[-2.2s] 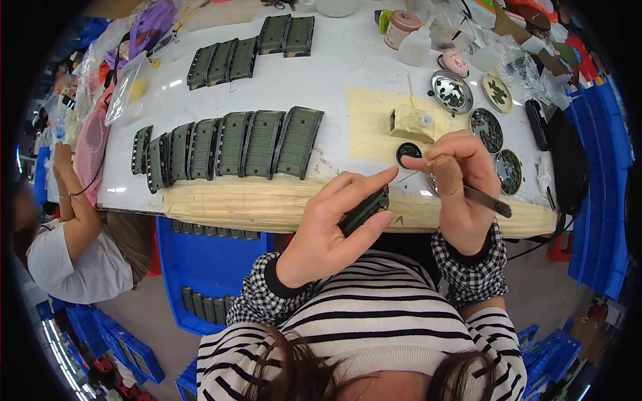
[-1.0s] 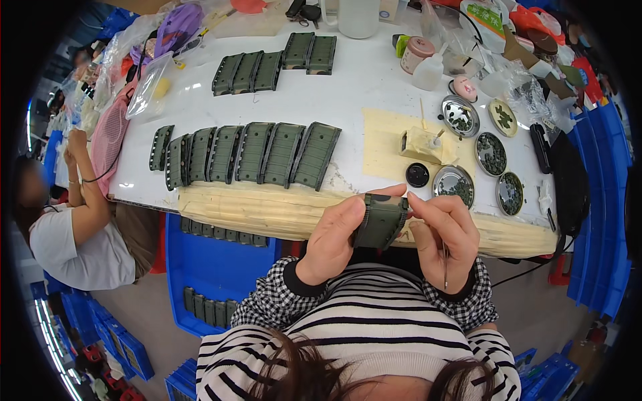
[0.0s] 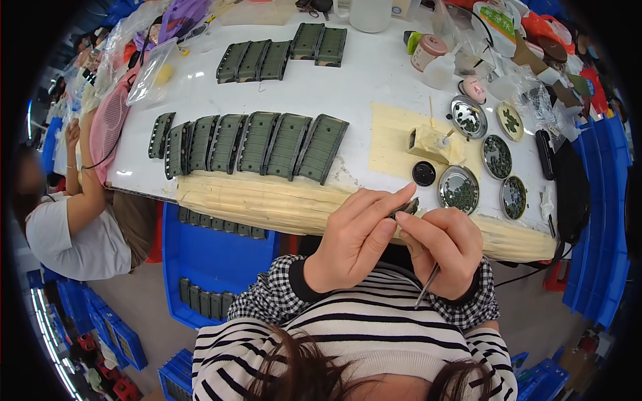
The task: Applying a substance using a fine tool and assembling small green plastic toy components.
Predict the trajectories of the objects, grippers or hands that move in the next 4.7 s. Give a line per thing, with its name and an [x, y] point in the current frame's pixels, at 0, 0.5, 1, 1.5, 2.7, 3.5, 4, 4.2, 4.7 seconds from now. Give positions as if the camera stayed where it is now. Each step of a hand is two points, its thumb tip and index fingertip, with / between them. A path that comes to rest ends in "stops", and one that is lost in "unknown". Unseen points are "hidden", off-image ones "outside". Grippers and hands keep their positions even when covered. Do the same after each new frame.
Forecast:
metal tweezers: [429, 281] [486, 240] [490, 237] [515, 254] [500, 208] [472, 242] [464, 238] stops
curved green plastic toy panel: [404, 210] [210, 144] [194, 128] [208, 138] stops
curved green plastic toy panel: [231, 62] [231, 62] [231, 62] [231, 62] [338, 175] [400, 214] stops
left hand: [390, 222]/[405, 187] [244, 142]/[205, 128] [209, 128]/[183, 123] [209, 60]/[196, 62] [326, 163]/[332, 139] [399, 191]/[418, 205] [391, 187]/[416, 195] [391, 187]/[417, 194] [390, 187]/[420, 191]
right hand: [400, 235]/[400, 215] [462, 206]/[465, 192] [465, 206]/[468, 191] [539, 257]/[492, 198] [475, 195]/[478, 188] [433, 244]/[440, 215] [425, 233]/[430, 207] stops

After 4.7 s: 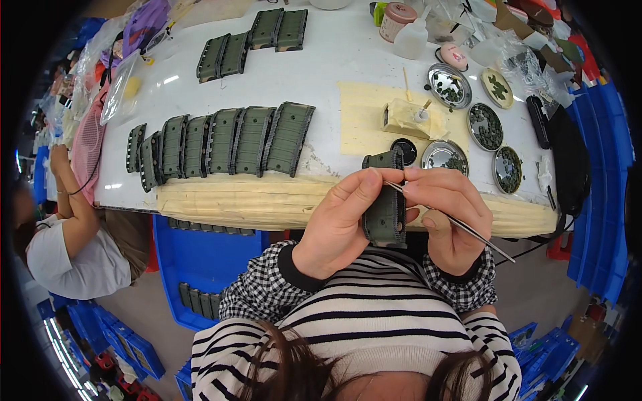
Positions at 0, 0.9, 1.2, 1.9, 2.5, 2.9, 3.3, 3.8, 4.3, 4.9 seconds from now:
metal tweezers: [451, 221] [484, 200] [454, 173] [484, 221] [454, 222] [447, 226] [443, 232] [441, 249] [440, 257] [442, 265]
curved green plastic toy panel: [384, 200] [378, 187] [341, 186] [335, 177] [343, 178] [342, 179] [341, 180] [343, 183] [349, 185] [351, 185]
left hand: [364, 171]/[399, 172] [359, 172]/[362, 132] [352, 201]/[350, 146] [333, 171]/[336, 145] [340, 169]/[346, 149] [341, 169]/[345, 150] [344, 169]/[349, 156] [343, 173]/[347, 153] [345, 173]/[355, 156] [344, 174]/[362, 156]
right hand: [407, 215]/[408, 188] [450, 182]/[438, 171] [427, 159]/[423, 152] [445, 201]/[431, 191] [419, 213]/[406, 196] [411, 215]/[402, 197] [404, 220]/[397, 202] [402, 241]/[400, 214] [398, 247]/[399, 222] [398, 255]/[397, 225]

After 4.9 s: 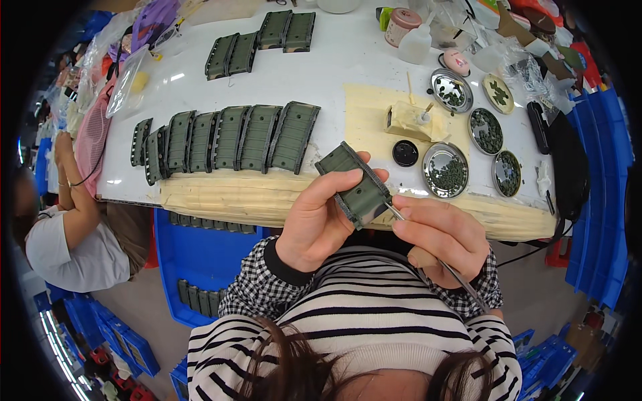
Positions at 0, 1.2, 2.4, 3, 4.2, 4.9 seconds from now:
metal tweezers: [441, 262] [474, 179] [455, 220] [481, 188] [447, 225] [442, 229]
curved green plastic toy panel: [353, 184] [358, 184] [392, 215] [379, 196] [357, 161] [355, 162]
left hand: [348, 172]/[365, 156] [367, 188]/[353, 137] [375, 175]/[382, 207] [365, 181]/[382, 157] [343, 163]/[335, 120] [341, 164]/[334, 122]
right hand: [398, 252]/[398, 222] [449, 167]/[451, 161] [415, 220]/[410, 201] [449, 171]/[435, 169] [410, 214]/[402, 196] [403, 216]/[395, 197]

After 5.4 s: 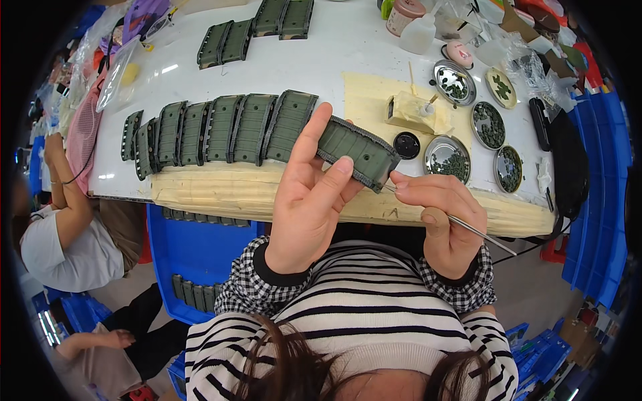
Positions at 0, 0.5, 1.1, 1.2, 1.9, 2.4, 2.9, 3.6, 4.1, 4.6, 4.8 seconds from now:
metal tweezers: [451, 219] [452, 214] [445, 227] [447, 227] [465, 212] [453, 192] [452, 197] [466, 187] [462, 254] stops
curved green plastic toy panel: [356, 152] [355, 152] [356, 152] [357, 152] [377, 159] [397, 170] [401, 172] [377, 157] stops
left hand: [347, 160]/[329, 108] [346, 158]/[332, 109] [347, 159]/[333, 108] [347, 159]/[333, 107] [347, 148]/[370, 116] [351, 155]/[387, 176] [371, 180]/[388, 160] [357, 169]/[367, 146] [364, 159]/[371, 147] [359, 158]/[369, 146] [357, 159]/[368, 144]
right hand: [410, 208]/[402, 192] [412, 203]/[402, 189] [399, 213]/[398, 193] [401, 213]/[399, 193] [428, 193]/[437, 151] [398, 179]/[411, 148] [397, 182]/[412, 153] [436, 205]/[454, 143] [412, 238]/[431, 212] [411, 234]/[427, 208] [412, 229]/[425, 206]

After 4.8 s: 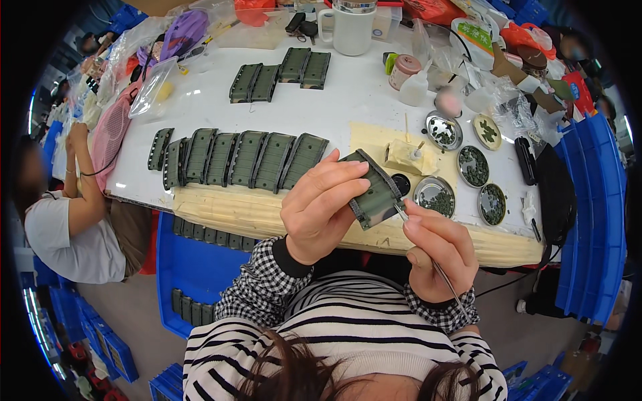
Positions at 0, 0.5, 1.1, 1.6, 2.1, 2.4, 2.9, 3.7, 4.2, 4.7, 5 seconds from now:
metal tweezers: [434, 264] [435, 262] [437, 255] [480, 238] [464, 247] [466, 244] [464, 246] [450, 259] [450, 259] [492, 259] [496, 170]
curved green plastic toy panel: [371, 188] [369, 190] [371, 188] [375, 171] [377, 183] [375, 184] [374, 188] [366, 196] [365, 197] [360, 201] [335, 197]
left hand: [357, 192]/[365, 179] [360, 193]/[365, 177] [360, 190]/[365, 174] [366, 183]/[367, 166] [369, 189]/[369, 170] [366, 188]/[367, 174] [366, 193]/[368, 181] [349, 204]/[363, 187] [348, 204]/[362, 187] [349, 201]/[351, 194] [320, 180]/[346, 175]
right hand: [397, 247]/[405, 223] [397, 248]/[400, 222] [403, 235]/[408, 214] [439, 224]/[447, 193] [416, 237]/[431, 206] [420, 236]/[435, 206] [419, 240]/[435, 208] [408, 249]/[415, 217] [408, 248]/[413, 217] [470, 236]/[457, 212] [490, 169]/[489, 170]

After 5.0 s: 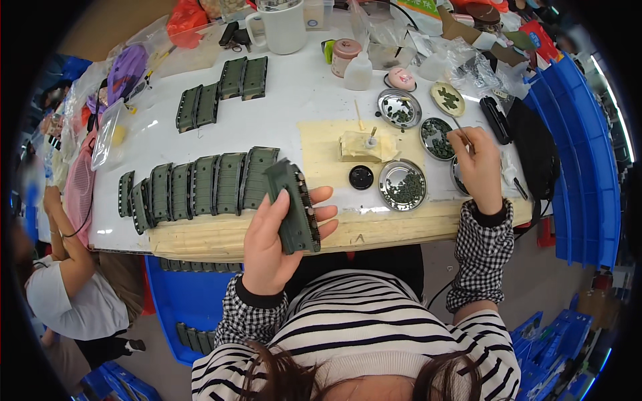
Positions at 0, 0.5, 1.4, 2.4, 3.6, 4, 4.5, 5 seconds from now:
metal tweezers: [463, 137] [443, 131] [372, 249] [378, 237] [482, 172] [477, 170] [387, 234] [398, 241]
curved green plastic toy panel: [294, 208] [309, 227] [339, 227] [328, 221] [331, 219] [328, 225] [345, 228] [326, 220]
left hand: [273, 194]/[300, 183] [298, 219]/[317, 186] [326, 215]/[338, 209] [329, 230]/[281, 173] [335, 225]/[317, 172] [332, 232]/[312, 180] [348, 221]/[358, 224] [331, 214]/[341, 213]
right hand: [457, 138]/[456, 139] [441, 133]/[446, 131] [346, 216]/[341, 205] [358, 202]/[357, 187] [470, 166]/[474, 163] [468, 166]/[474, 166] [365, 225]/[370, 214] [353, 216]/[351, 203]

